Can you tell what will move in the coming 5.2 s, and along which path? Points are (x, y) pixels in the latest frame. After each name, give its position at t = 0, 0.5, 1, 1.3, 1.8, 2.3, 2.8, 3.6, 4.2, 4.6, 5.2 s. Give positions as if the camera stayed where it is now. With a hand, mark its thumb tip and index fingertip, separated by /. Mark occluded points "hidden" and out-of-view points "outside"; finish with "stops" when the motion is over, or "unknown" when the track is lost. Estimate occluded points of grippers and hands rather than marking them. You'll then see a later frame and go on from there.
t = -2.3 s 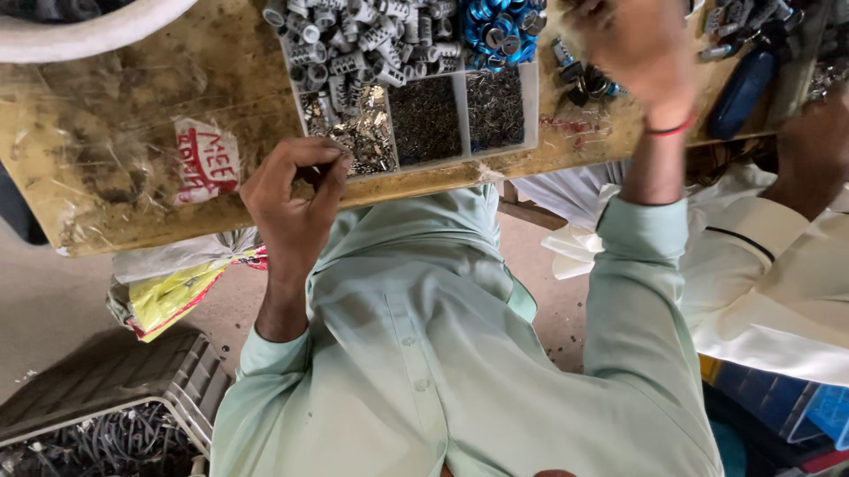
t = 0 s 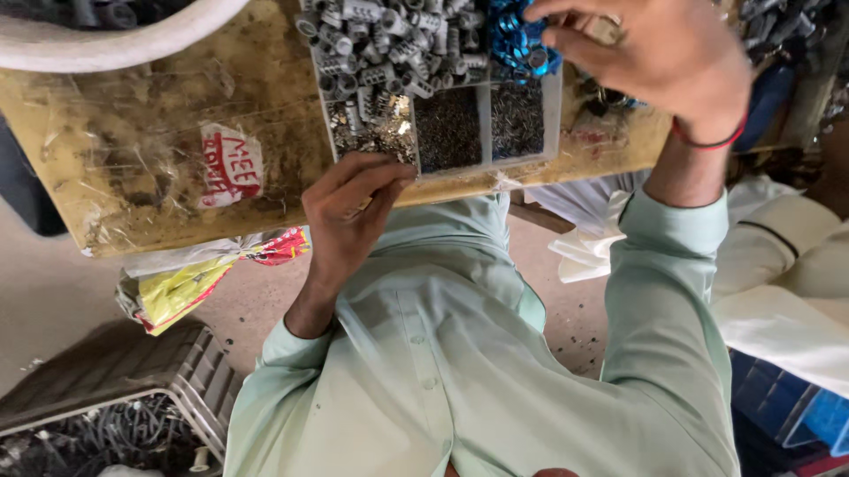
small metal lock shutter piece: (410, 174) (412, 171) (411, 169) (415, 169) (426, 172) (447, 171) (456, 156) (462, 176) (450, 181) (465, 173) (463, 182)
left hand: (399, 178)/(404, 165) (406, 170)/(412, 160) (404, 170)/(411, 160) (408, 171)/(414, 162) (415, 171)/(416, 163) (439, 173)/(440, 163) (446, 161)/(446, 147) (451, 180)/(456, 160) (445, 185)/(448, 172) (454, 177)/(458, 167) (450, 185)/(456, 178)
right hand: (544, 51)/(550, 30) (553, 122)/(551, 112) (530, 97)/(539, 87) (564, 71)/(572, 64) (450, 149)/(456, 137) (475, 138)/(474, 136) (471, 154)/(471, 151) (468, 175)/(467, 168) (532, 130)/(542, 119) (489, 174)/(491, 164) (470, 187)/(478, 175)

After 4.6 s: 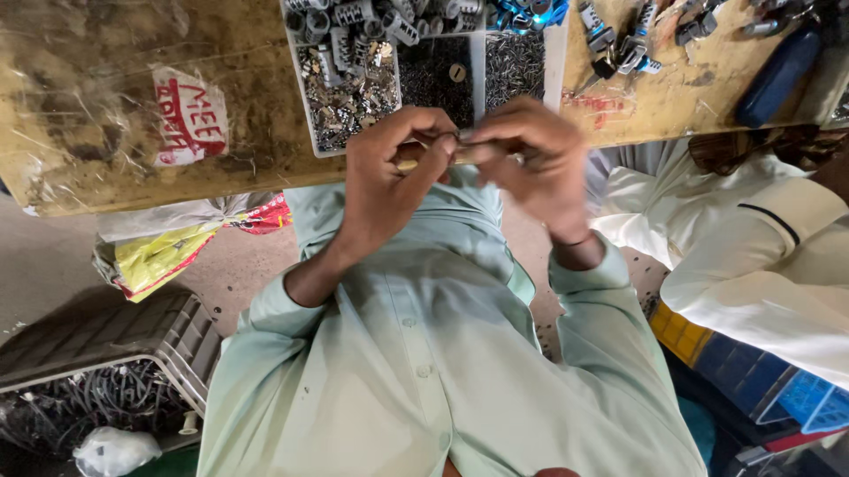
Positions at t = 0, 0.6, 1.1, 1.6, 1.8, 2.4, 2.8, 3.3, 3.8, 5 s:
grey lock cylinder: hidden hidden hidden hidden hidden (450, 121) (452, 147) (447, 150) stops
small metal lock shutter piece: (455, 138) (453, 148) (444, 159) (438, 163) (443, 159) (435, 137) hidden hidden hidden hidden
left hand: (443, 141)/(447, 130) (439, 150)/(445, 143) (436, 165)/(436, 152) (433, 166)/(434, 156) (435, 164)/(435, 155) (429, 138)/(436, 132) (432, 153)/(430, 153) (435, 154)/(428, 157) (435, 155)/(426, 157) (435, 153)/(433, 146)
right hand: (481, 140)/(484, 128) (461, 154)/(470, 141) (459, 164)/(462, 152) (481, 76)/(493, 52) (563, 4)/outside (471, 126)/(466, 107) (460, 145)/(450, 123) (471, 157)/(446, 138) (475, 155)/(451, 140) (497, 111)/(480, 95)

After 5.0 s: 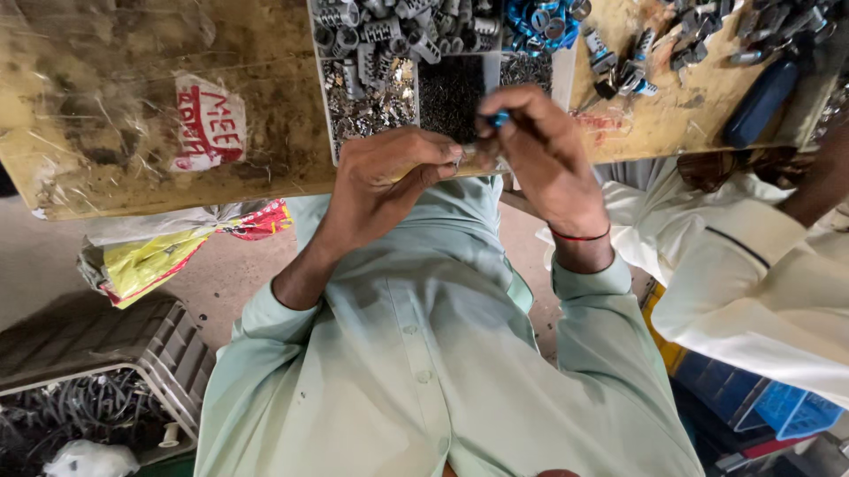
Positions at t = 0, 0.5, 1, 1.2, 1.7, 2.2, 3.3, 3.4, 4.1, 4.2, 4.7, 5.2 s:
bunch of grey lock cylinders with blue caps and keys: (620, 68) (620, 68) (620, 68) (620, 68) (620, 68) (620, 66) hidden hidden hidden hidden (556, 196) hidden
grey lock cylinder: (452, 160) (458, 153) (460, 154) (456, 157) hidden hidden hidden hidden hidden hidden (521, 183) hidden
blue metal cap: (499, 119) (478, 155) (480, 154) (470, 152) (461, 182) (480, 179) (484, 184) (484, 186) (486, 197) (495, 196) (545, 191) hidden
left hand: (447, 165)/(446, 158) (434, 178)/(456, 158) (448, 186)/(456, 168) (448, 185)/(455, 167) (458, 192)/(464, 167) (477, 186)/(485, 159) (471, 193)/(486, 170) (458, 201)/(479, 177) (473, 209)/(480, 188) (477, 209)/(478, 197) (415, 154)/(443, 115) (375, 144)/(385, 121)
right hand: (507, 126)/(491, 110) (493, 159)/(482, 141) (493, 154)/(482, 140) (482, 155)/(483, 145) (457, 188)/(470, 159) (610, 122)/(597, 105) (520, 183)/(531, 163) (521, 193)/(509, 161) (506, 195)/(494, 157) (502, 192)/(497, 152) (570, 205)/(576, 134) outside

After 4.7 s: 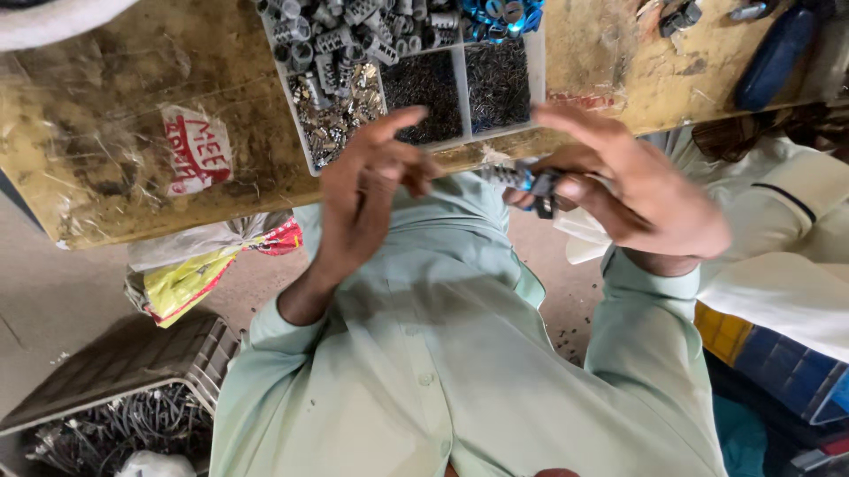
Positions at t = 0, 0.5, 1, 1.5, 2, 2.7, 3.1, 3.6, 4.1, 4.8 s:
small metal lock shutter piece: hidden hidden hidden (353, 130) (371, 146) (455, 171) (448, 181) (430, 166) (450, 159) (432, 152)
left hand: (393, 156)/(414, 114) (355, 150)/(361, 128) (351, 133)/(340, 133) (352, 140)/(349, 122) (367, 145)/(360, 142) (437, 178)/(441, 160) (439, 188)/(439, 174) (424, 170)/(426, 158) (440, 161)/(448, 151) (423, 155)/(429, 147)
right hand: (558, 191)/(546, 117) outside (448, 120)/(444, 104) (441, 118)/(441, 107) (458, 129)/(461, 126) (465, 169)/(456, 170) (459, 177)/(477, 139) (513, 101)/(519, 96) (462, 168)/(468, 156) (549, 82)/(546, 84)

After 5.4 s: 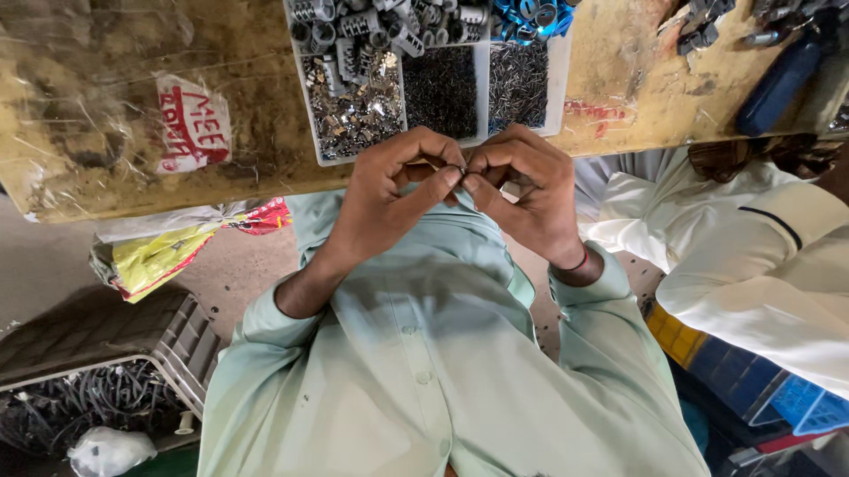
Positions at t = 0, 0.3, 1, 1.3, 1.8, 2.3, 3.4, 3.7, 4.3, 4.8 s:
small metal lock shutter piece: (463, 174) (462, 173) (465, 169) (452, 192) (443, 164) (451, 171) hidden hidden hidden hidden
left hand: (453, 171)/(458, 165) (453, 175)/(453, 165) (453, 174)/(454, 165) (446, 190)/(448, 184) (439, 168)/(442, 162) (444, 175)/(445, 168) (447, 184)/(438, 182) (446, 186)/(437, 187) (445, 183)/(442, 162) (434, 177)/(441, 170)
right hand: (472, 180)/(476, 169) (471, 173)/(491, 163) (469, 173)/(483, 161) (457, 190)/(465, 176) unknown

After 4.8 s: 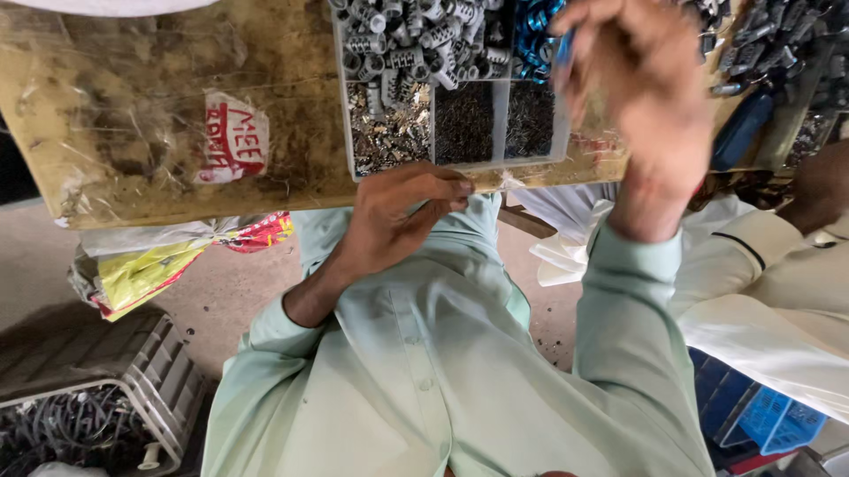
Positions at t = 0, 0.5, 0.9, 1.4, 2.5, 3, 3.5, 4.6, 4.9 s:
grey lock cylinder: (463, 193) (473, 191) hidden hidden hidden (612, 61) stops
blue metal cap: (564, 49) (487, 193) (476, 199) (464, 175) (481, 196) (613, 83) stops
small metal lock shutter piece: hidden hidden hidden hidden hidden hidden (394, 146) (476, 171) (475, 175)
left hand: (450, 197)/(459, 190) (459, 220)/(467, 202) (467, 203)/(477, 175) (453, 181)/(465, 159) (473, 206)/(478, 167) (377, 153)/(368, 145) (389, 155)/(386, 142) (466, 176)/(480, 154) (462, 179)/(462, 167)
right hand: (596, 41)/(569, 43) (499, 197)/(491, 179) (474, 191)/(480, 160) unknown

